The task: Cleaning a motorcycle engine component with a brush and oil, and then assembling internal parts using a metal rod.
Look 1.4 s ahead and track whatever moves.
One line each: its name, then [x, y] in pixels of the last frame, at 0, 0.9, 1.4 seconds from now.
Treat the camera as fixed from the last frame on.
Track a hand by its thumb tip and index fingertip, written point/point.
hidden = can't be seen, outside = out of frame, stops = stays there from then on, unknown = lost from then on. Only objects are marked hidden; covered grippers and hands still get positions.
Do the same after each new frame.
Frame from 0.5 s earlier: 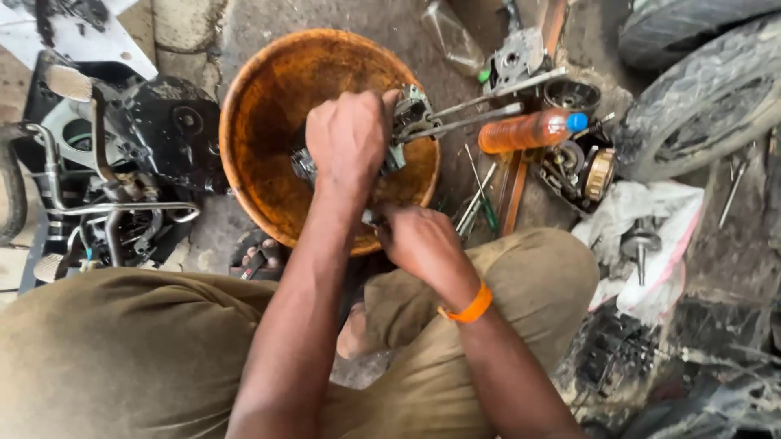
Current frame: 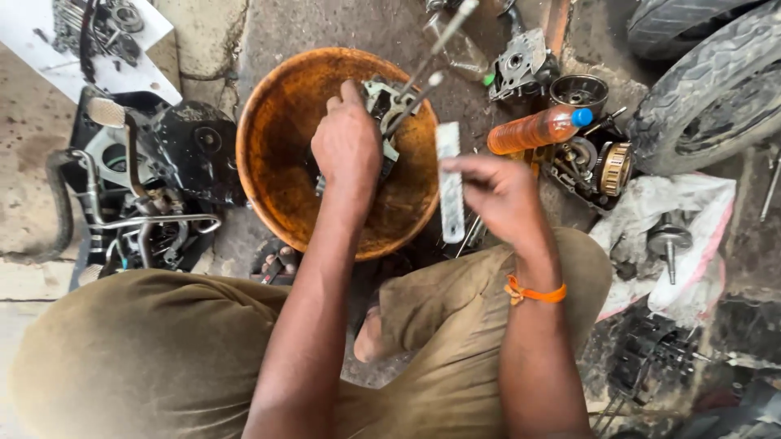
metal engine crankcase with long studs: [376, 124] [359, 132] [363, 130]
flat gray metal strip: [450, 182] [434, 150] [395, 151]
left hand: [354, 108]/[350, 99] [341, 87]/[325, 115] [339, 83]/[327, 111]
right hand: [456, 186]/[445, 166] [435, 153]/[433, 131] [389, 157]/[396, 126]

